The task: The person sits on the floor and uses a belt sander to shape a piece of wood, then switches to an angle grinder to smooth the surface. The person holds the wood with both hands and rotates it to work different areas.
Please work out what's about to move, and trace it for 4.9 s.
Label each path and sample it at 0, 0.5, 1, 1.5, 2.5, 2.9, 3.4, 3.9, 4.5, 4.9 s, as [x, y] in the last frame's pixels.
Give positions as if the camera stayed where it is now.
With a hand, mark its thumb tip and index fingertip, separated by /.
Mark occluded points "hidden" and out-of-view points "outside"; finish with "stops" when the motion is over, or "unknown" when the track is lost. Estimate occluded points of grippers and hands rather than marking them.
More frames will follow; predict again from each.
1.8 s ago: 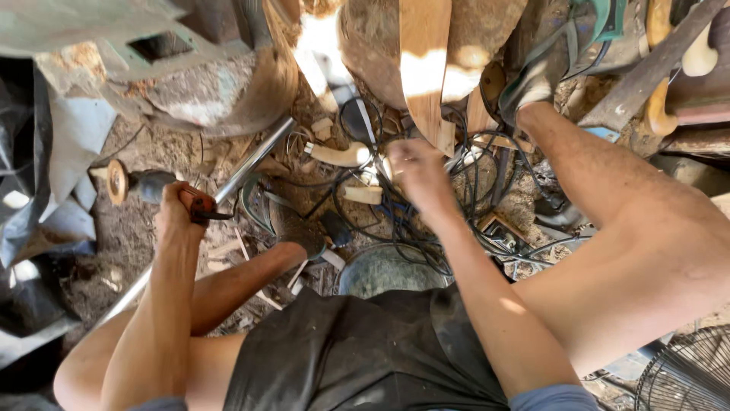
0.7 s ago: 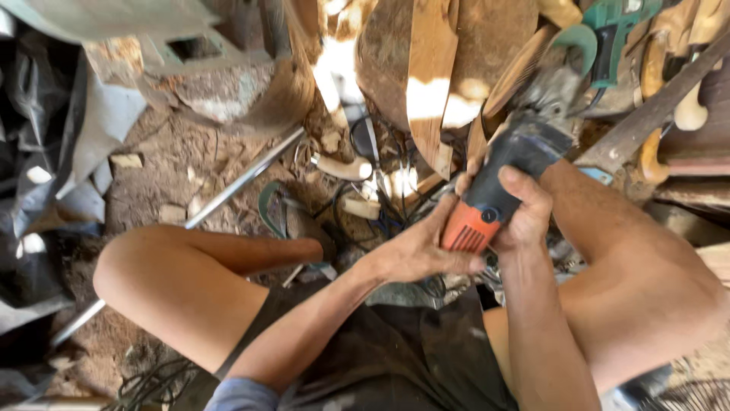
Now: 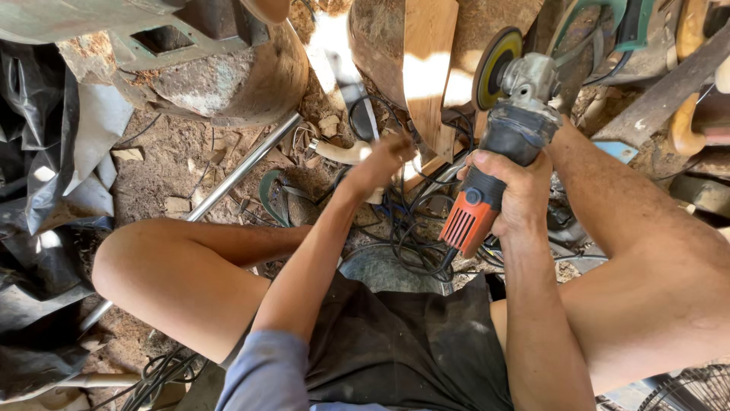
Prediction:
orange and black angle grinder: [503, 151] [524, 148] [519, 155] [483, 164] [399, 147] [409, 139] [368, 151] [359, 158] [469, 97] [455, 107]
curved blade-shaped wooden piece: [428, 51] [402, 69] [402, 61] [343, 129] [282, 160] [266, 161] [274, 160] [261, 167] [293, 149] [286, 150]
left hand: [419, 148]/[420, 140] [438, 116]/[428, 108] [375, 25]/outside [312, 145]/[294, 130] [288, 163]/[263, 147] [285, 162]/[264, 153] [292, 162]/[261, 143] [289, 165]/[271, 157] [283, 170]/[267, 157] [281, 168]/[263, 155]
right hand: [482, 156]/[487, 142] [499, 151]/[504, 138] [497, 157]/[506, 144] [456, 183]/[468, 164] [385, 173]/[394, 144] [390, 163]/[402, 134] [359, 179]/[369, 148] [353, 186]/[362, 146] [444, 118]/[457, 95] [434, 128]/[446, 106]

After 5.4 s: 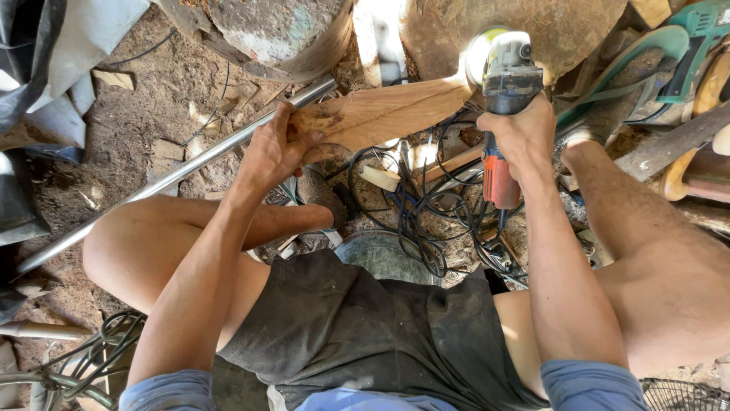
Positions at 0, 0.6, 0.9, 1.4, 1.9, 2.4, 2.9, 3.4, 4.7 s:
orange and black angle grinder: [508, 105] [516, 101] [508, 100] [485, 114] [407, 139] [475, 122] [443, 143] [489, 124] [442, 148]
curved blade-shaped wooden piece: [390, 111] [394, 111] [389, 110] [390, 110] [381, 115] [390, 113] [388, 112] [392, 83] [392, 117]
left hand: [321, 128]/[301, 114] [320, 127]/[301, 108] [322, 126]/[303, 114] [321, 127]/[300, 112] [318, 131]/[297, 113] [324, 131]/[301, 112] [326, 124]/[305, 109] [327, 103]/[307, 80] [335, 129]/[310, 106]
right hand: [481, 122]/[498, 105] [489, 116]/[511, 94] [480, 122]/[503, 97] [461, 138]/[471, 118] [392, 162]/[410, 130] [449, 145]/[463, 123] [424, 167]/[446, 135] [467, 145]/[483, 121] [423, 176]/[445, 138]

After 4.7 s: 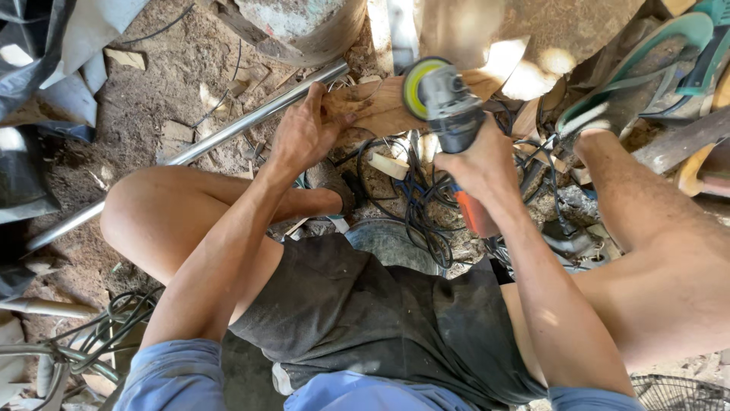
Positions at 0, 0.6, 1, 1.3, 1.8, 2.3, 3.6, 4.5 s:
orange and black angle grinder: [459, 135] [473, 126] [516, 123] [505, 116] [455, 128] [449, 132] [529, 124] [450, 136]
curved blade-shaped wooden piece: [408, 103] [413, 92] [419, 97] [419, 103] [419, 97] [423, 101] [407, 100] [398, 106]
left hand: [350, 114]/[326, 90] [356, 104]/[331, 84] [358, 114]/[328, 87] [360, 118]/[335, 99] [367, 117]/[333, 79] [368, 119]/[338, 80] [338, 108]/[316, 100] [343, 116]/[322, 100]
right hand: [438, 162]/[461, 125] [447, 154]/[470, 120] [485, 131]/[505, 108] [480, 130]/[491, 108] [431, 148]/[447, 120] [428, 151]/[451, 122] [501, 128]/[513, 116] [430, 149]/[448, 128]

